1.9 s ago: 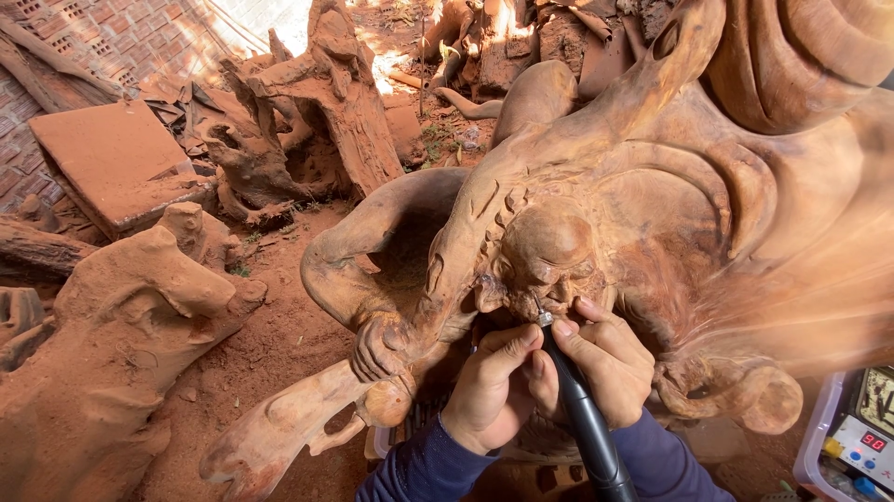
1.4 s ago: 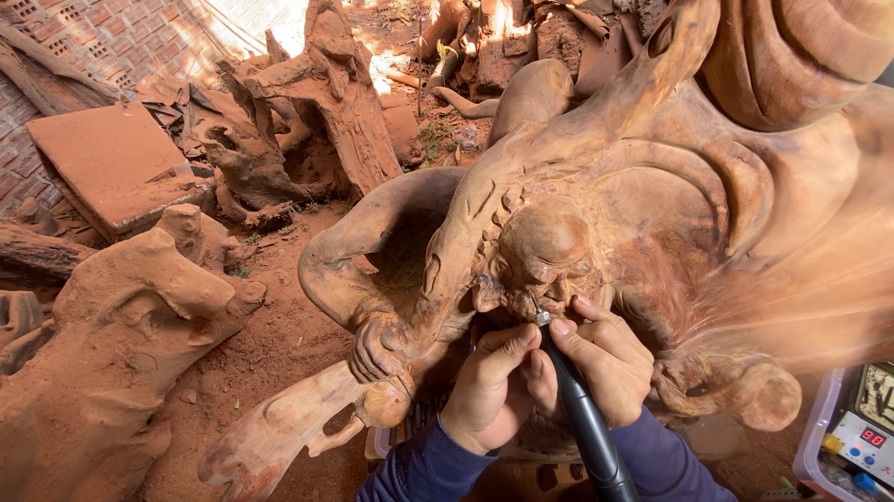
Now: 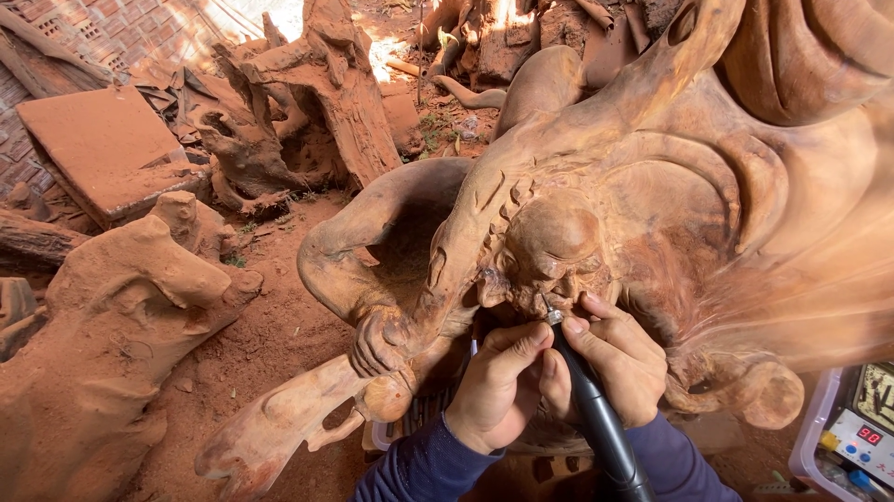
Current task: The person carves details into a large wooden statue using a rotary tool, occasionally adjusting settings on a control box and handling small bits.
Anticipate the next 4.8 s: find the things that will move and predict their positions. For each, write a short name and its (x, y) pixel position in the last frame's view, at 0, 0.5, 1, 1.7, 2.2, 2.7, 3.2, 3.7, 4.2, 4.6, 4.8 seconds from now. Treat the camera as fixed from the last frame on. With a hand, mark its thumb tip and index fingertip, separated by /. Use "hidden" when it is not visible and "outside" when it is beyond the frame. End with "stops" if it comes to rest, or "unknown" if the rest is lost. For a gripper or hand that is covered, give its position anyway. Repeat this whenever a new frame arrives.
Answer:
black rotary carving tool: (599, 418) (625, 423) (614, 417) (616, 411) (624, 411) (626, 406) (632, 406) stops
left hand: (549, 330)/(539, 354) (564, 342)/(555, 377) (549, 335)/(547, 363) (553, 330)/(549, 364) (557, 330)/(560, 359) (553, 329)/(553, 366) (560, 330)/(562, 356) (563, 330)/(564, 352) (565, 327)/(568, 357) (567, 326)/(571, 353) (568, 324)/(574, 364)
right hand: (553, 357)/(569, 327) (573, 371)/(585, 333) (551, 362)/(564, 324) (554, 355)/(568, 319) (563, 353)/(578, 321) (560, 352)/(571, 318) (565, 348)/(578, 316) (571, 347)/(582, 315) (572, 346)/(583, 315) stops

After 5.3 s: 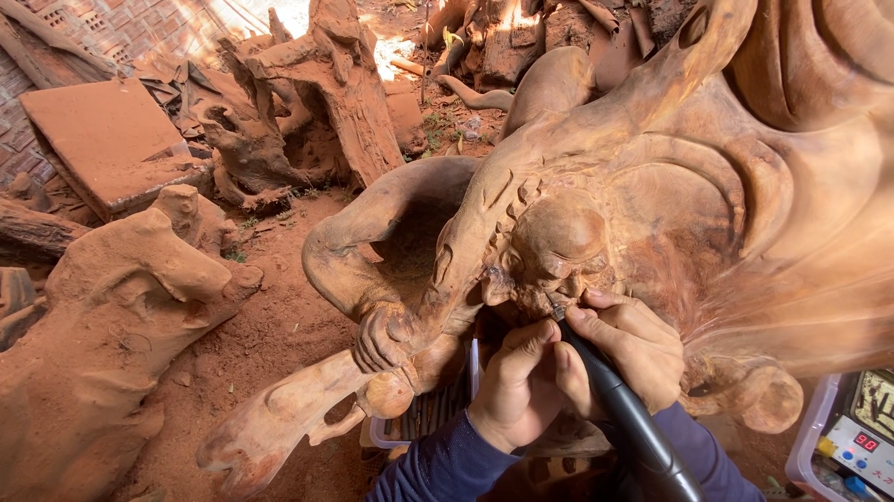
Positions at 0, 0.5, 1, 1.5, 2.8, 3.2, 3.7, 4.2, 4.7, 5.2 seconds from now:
black rotary carving tool: (627, 407) (632, 405) (643, 405) (708, 413) (758, 368) (753, 370) (750, 366) (735, 376) (686, 396) (663, 400)
left hand: (556, 332)/(547, 360) (562, 328)/(561, 362) (572, 327)/(572, 353) (628, 350)/(646, 339) (640, 311)/(661, 327) (638, 314)/(669, 314) (634, 312)/(660, 296) (628, 316)/(656, 334) (614, 324)/(630, 359) (602, 324)/(612, 366)
right hand: (562, 351)/(574, 318) (570, 346)/(582, 316) (579, 344)/(591, 314) (652, 373)/(642, 337) (667, 314)/(655, 291) (662, 319)/(652, 294) (660, 318)/(650, 295) (657, 324)/(648, 300) (649, 365)/(647, 318) (628, 349)/(645, 323)

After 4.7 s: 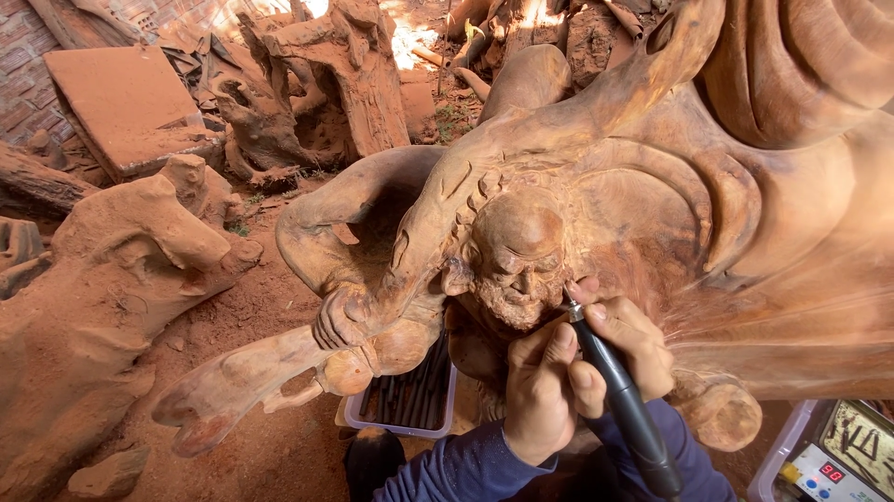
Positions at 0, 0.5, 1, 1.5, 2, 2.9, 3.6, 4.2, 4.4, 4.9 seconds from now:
black rotary carving tool: (623, 397) (603, 400) (607, 398) (603, 393) (602, 390) (603, 389) (560, 418) (540, 412) stops
left hand: (568, 322)/(579, 357) (558, 321)/(563, 364) (574, 326)/(573, 366) (565, 321)/(563, 365) (563, 320)/(584, 335) (563, 322)/(582, 338) (514, 331)/(514, 375) (505, 317)/(507, 369) (504, 316)/(511, 377) (504, 315)/(510, 376)
right hand: (586, 362)/(593, 317) (571, 346)/(592, 322) (578, 366)/(597, 318) (565, 354)/(589, 319) (564, 349)/(586, 319) (562, 352)/(586, 320) (506, 364)/(523, 327) (489, 351)/(511, 318) stops

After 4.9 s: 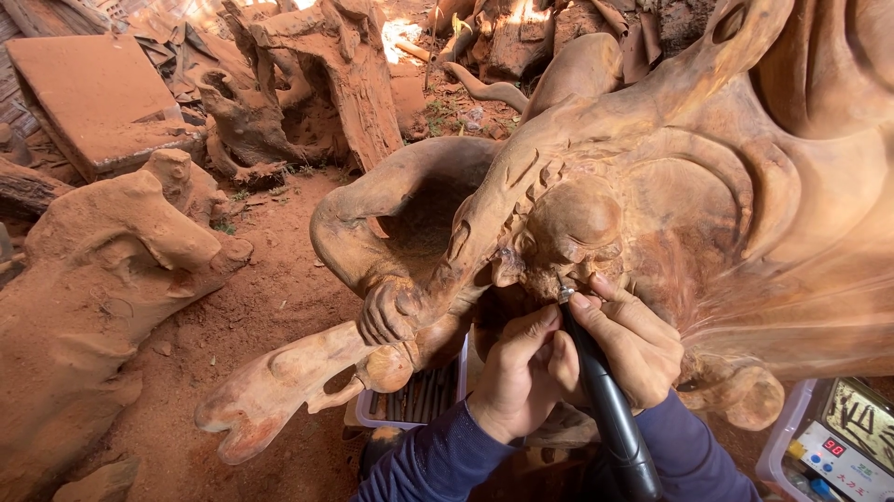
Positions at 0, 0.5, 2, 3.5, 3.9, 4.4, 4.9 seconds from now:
black rotary carving tool: (605, 399) (664, 414) (741, 372) (743, 371) (763, 350) stops
left hand: (554, 305)/(564, 365) (605, 343)/(614, 359) (634, 301)/(651, 335) (636, 301)/(654, 331) (655, 296)/(680, 303) (651, 293)/(675, 300) (651, 292)/(677, 296)
right hand: (558, 338)/(575, 304) (617, 364)/(625, 325) (668, 308)/(657, 279) (674, 306)/(659, 277) (682, 294)/(665, 271) stops

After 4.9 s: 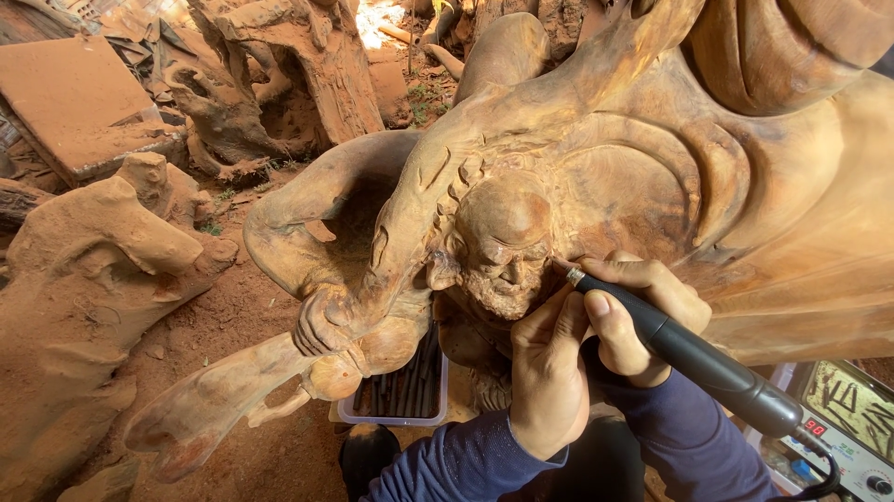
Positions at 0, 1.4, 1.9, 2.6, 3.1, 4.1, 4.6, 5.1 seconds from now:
black rotary carving tool: (684, 351) (685, 351) (683, 351) (679, 352) (635, 422) (532, 395) stops
left hand: (579, 293)/(606, 296) (582, 294)/(607, 297) (579, 294)/(605, 291) (579, 299)/(602, 287) (550, 338)/(570, 340) (499, 314)/(493, 344) (498, 309)/(492, 329) (493, 312)/(486, 340)
right hand: (599, 293)/(590, 268) (601, 291)/(591, 268) (599, 294)/(589, 270) (602, 295)/(590, 271) (567, 358)/(570, 324) (467, 328)/(489, 304) (459, 328)/(483, 303) (460, 330)/(484, 304)

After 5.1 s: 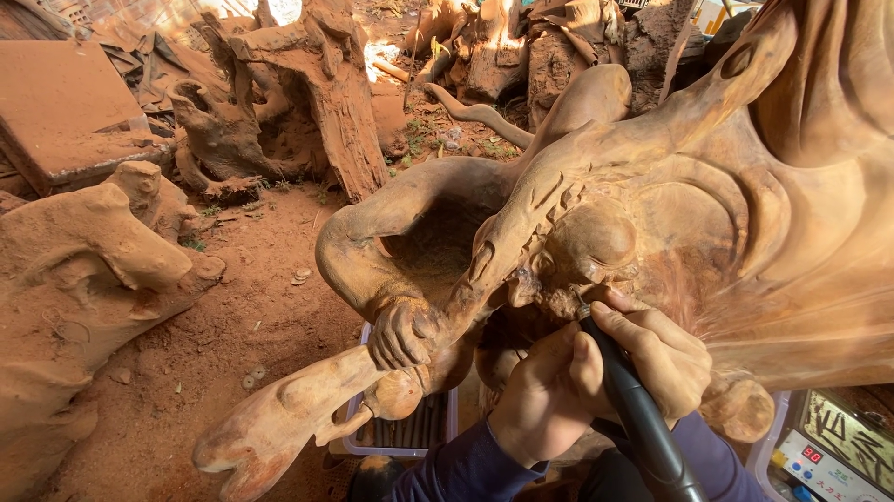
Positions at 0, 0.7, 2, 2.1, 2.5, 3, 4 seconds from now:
black rotary carving tool: (634, 407) (633, 406) (631, 405) (632, 404) (631, 407) (619, 426) (613, 413)
left hand: (576, 328)/(570, 355) (579, 329)/(569, 353) (578, 324)/(573, 336) (580, 326)/(566, 347) (579, 330)/(577, 365) stops
right hand: (583, 340)/(599, 316) (580, 339)/(597, 314) (579, 336)/(593, 309) (581, 336)/(596, 311) (586, 343)/(603, 322) (584, 370)/(607, 342) (584, 346)/(605, 328)

